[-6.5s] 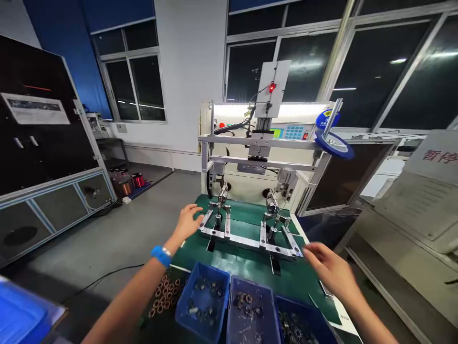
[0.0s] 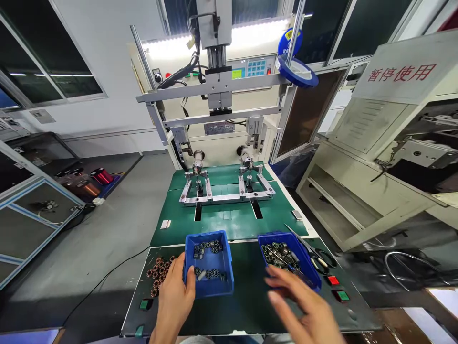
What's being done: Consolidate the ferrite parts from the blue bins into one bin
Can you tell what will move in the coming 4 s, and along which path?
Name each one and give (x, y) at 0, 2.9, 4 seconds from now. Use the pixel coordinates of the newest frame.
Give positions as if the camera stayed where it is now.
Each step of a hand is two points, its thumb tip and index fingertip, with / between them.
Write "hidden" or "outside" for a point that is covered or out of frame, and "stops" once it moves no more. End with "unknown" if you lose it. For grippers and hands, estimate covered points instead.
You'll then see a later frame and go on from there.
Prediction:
light blue plastic bin: (208, 264) (260, 288) (313, 260)
left hand: (189, 264)/(188, 252) (234, 257)/(229, 276) (243, 261)/(240, 261)
right hand: (277, 294)/(272, 268) (297, 285)/(278, 260) (356, 271)/(342, 246)

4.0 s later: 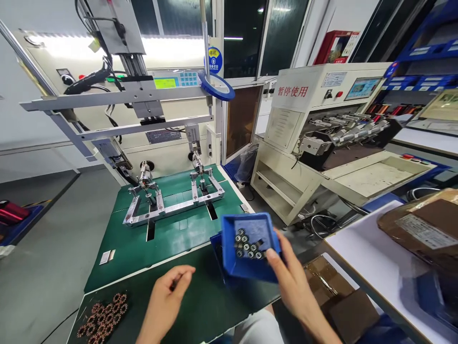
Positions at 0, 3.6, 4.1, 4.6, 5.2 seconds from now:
light blue plastic bin: (249, 247) hidden (115, 286) (96, 296) (79, 299)
thin metal tool: hidden (231, 250) (233, 248) (272, 223) (251, 227)
right hand: (270, 248)/(267, 228) (247, 254)/(239, 252) (247, 245)/(241, 249) (260, 235)/(261, 233) (228, 241)/(244, 242)

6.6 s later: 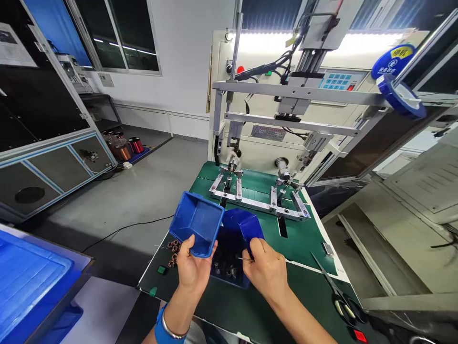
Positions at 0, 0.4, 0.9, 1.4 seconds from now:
light blue plastic bin: (196, 225) (210, 224) (292, 297) (321, 320)
dark blue plastic bin: (240, 232) (268, 230) (329, 317) outside
left hand: (194, 233)/(198, 229) (204, 233)/(206, 222) (276, 287)/(272, 276) (301, 294)/(286, 271)
right hand: (254, 247)/(250, 255) (282, 246)/(291, 265) (322, 296)/(331, 316) (358, 308)/(354, 335)

